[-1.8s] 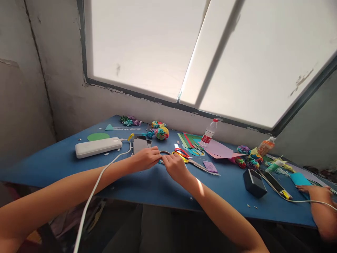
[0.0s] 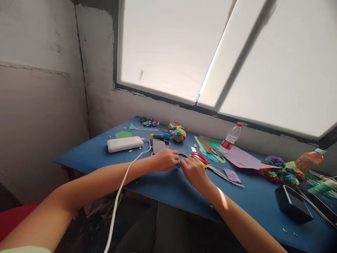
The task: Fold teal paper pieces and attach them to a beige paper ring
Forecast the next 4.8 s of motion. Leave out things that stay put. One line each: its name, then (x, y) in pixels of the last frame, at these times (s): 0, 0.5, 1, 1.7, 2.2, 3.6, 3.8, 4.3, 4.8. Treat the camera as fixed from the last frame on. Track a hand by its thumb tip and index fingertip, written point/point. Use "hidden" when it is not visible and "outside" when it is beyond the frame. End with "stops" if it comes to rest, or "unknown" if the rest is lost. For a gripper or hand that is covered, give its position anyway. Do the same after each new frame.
rolled teal paper cone: hidden hidden hidden hidden hidden (176, 149) (178, 151) (181, 162) (181, 163)
left hand: (178, 163)/(173, 166) (179, 163)/(175, 165) (178, 162)/(175, 165) (178, 159)/(175, 162) (178, 160)/(178, 162) (168, 147)/(170, 148) (174, 150)/(173, 151) (178, 160)/(175, 161) (178, 162)/(175, 162)
right hand: (183, 163)/(183, 168) (184, 165)/(183, 169) (184, 164)/(182, 168) (180, 161)/(180, 164) (182, 161)/(181, 164) (192, 153)/(192, 148) (208, 143)/(207, 142) (242, 136)/(240, 151) (243, 137)/(240, 151)

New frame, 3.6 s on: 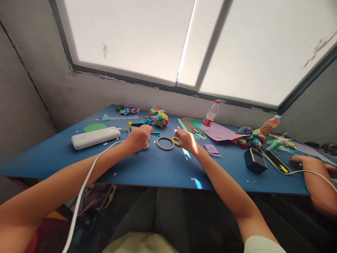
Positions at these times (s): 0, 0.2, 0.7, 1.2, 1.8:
rolled teal paper cone: (156, 134) (158, 136) (162, 146) (162, 147) (162, 149)
left hand: (147, 133)/(150, 134) (153, 135)/(152, 137) (159, 144)/(156, 146) stops
right hand: (173, 135)/(173, 130) (187, 123)/(186, 122) (216, 112)/(215, 125) stops

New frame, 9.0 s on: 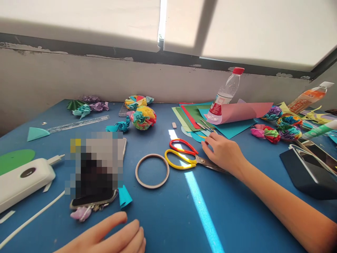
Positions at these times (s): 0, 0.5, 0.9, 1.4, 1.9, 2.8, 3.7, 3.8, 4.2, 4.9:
folded teal paper wedge: (111, 129) (111, 129) (111, 129) (111, 129) (111, 128) hidden (155, 185) (156, 193) (164, 232) (162, 205)
right hand: (204, 142)/(207, 145) (203, 143)/(199, 133) (200, 146)/(197, 144) (199, 146)/(195, 139) (196, 148)/(193, 145) (213, 142)/(202, 133) (201, 151)/(204, 156) (200, 155)/(198, 155) (195, 171)/(187, 165) (175, 229)/(199, 212)

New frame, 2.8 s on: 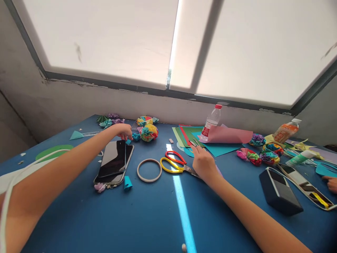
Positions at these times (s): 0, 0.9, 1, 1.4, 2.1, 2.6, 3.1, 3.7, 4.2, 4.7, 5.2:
folded teal paper wedge: hidden (150, 176) (151, 181) (152, 205) (153, 191) (150, 191) (149, 190) (151, 192) (148, 193) stops
thin white strip: hidden hidden hidden hidden (158, 205) (151, 216) (161, 196) (161, 198) (155, 201) (189, 187) hidden
right hand: (198, 155)/(191, 147) (186, 158)/(190, 164) (185, 160)/(186, 163) (179, 171)/(175, 167) (160, 205)/(178, 200) (153, 211)/(163, 200) (163, 196)/(179, 201) (165, 203)/(163, 197) (161, 202)/(166, 203) (150, 207)/(155, 200) (151, 211)/(147, 204)

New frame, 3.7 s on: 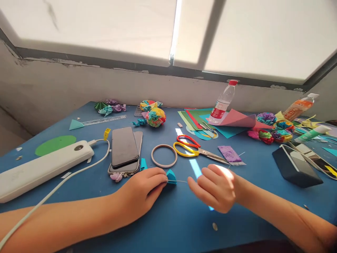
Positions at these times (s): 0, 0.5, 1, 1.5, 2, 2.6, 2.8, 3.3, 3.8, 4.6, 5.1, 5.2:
thin white strip: (186, 182) (179, 186) (215, 170) hidden hidden (223, 175) (223, 175) (223, 176) (222, 176) hidden hidden hidden
left hand: (163, 182)/(170, 184) (162, 185)/(165, 188) (162, 184)/(166, 187) (163, 187)/(167, 192) (163, 191)/(167, 195) (164, 195)/(163, 201) (166, 197)/(167, 198) (165, 194)/(166, 195) (165, 195)/(162, 199) (167, 191)/(160, 198) stops
right hand: (192, 187)/(187, 181) (188, 187)/(192, 187) (174, 191)/(178, 185) (177, 195)/(171, 190) (178, 198)/(172, 191) (179, 198)/(174, 194) (177, 198)/(172, 193) (178, 197)/(173, 190) (180, 207)/(171, 195) (183, 202)/(173, 192) (183, 197)/(174, 188) (183, 200)/(174, 189)

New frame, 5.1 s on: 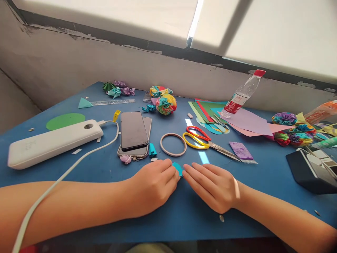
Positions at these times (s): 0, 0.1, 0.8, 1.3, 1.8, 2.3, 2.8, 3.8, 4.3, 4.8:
thin white strip: hidden hidden hidden hidden (218, 167) (220, 171) (226, 179) (234, 176) (231, 175) (224, 170)
left hand: (176, 179)/(170, 183) (177, 180)/(170, 184) (179, 186)/(179, 180) (179, 185)/(179, 179) (178, 185)/(175, 183) (180, 186)/(178, 184) (181, 187)/(177, 186) (181, 181)/(177, 181) (180, 186)/(178, 184) (181, 187)/(183, 182)
right hand: (194, 187)/(185, 177) (195, 189)/(185, 178) (202, 193)/(188, 181) (199, 192)/(187, 178) (194, 191)/(183, 178) (195, 195)/(185, 180) (190, 196)/(184, 180) (191, 194)/(185, 181) (191, 191)/(186, 182) (191, 189)/(186, 180)

